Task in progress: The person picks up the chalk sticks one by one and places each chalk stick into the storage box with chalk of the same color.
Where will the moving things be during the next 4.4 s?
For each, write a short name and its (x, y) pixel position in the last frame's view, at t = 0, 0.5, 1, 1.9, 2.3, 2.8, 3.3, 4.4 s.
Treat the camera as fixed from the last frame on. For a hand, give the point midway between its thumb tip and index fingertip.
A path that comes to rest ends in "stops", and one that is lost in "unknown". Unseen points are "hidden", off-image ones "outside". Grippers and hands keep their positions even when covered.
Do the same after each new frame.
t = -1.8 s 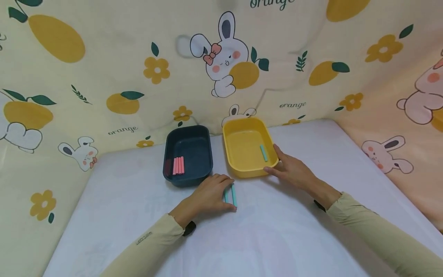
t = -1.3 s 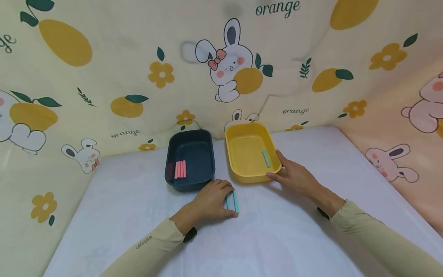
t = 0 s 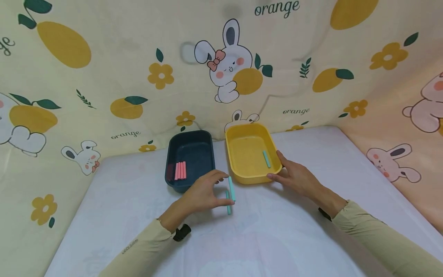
teal chalk stick: (232, 189) (229, 182) (230, 174) (229, 161) (232, 158) (242, 155) (255, 156) (264, 159)
left hand: (236, 190) (233, 183) (234, 175) (233, 162) (237, 160) (246, 157) (259, 158) (269, 160)

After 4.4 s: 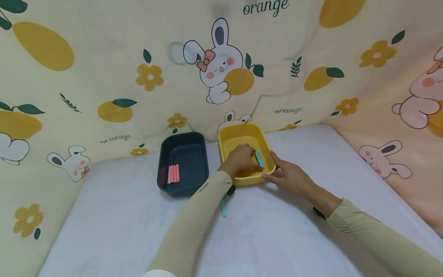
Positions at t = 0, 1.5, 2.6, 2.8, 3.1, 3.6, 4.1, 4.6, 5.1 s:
left hand: (262, 160) (263, 161) (256, 159) (249, 167) (240, 183) (229, 202) stops

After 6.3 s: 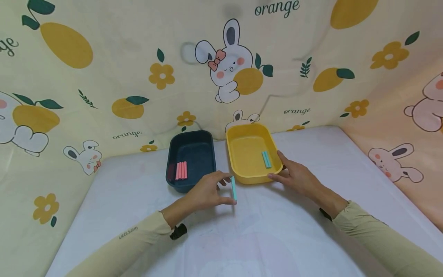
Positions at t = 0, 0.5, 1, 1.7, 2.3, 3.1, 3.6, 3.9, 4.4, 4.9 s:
teal chalk stick: (234, 189) (233, 180) (240, 169) (248, 157) (256, 153) (262, 156) stops
left hand: (239, 188) (239, 180) (245, 170) (252, 158) (261, 154) (266, 156) (268, 160) (268, 160) (269, 154) (258, 157)

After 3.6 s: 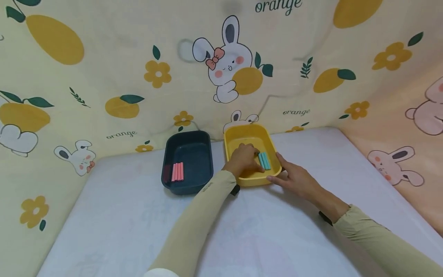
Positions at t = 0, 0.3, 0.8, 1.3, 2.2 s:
left hand: (267, 162) (266, 162) (268, 156) (256, 159) (193, 168)

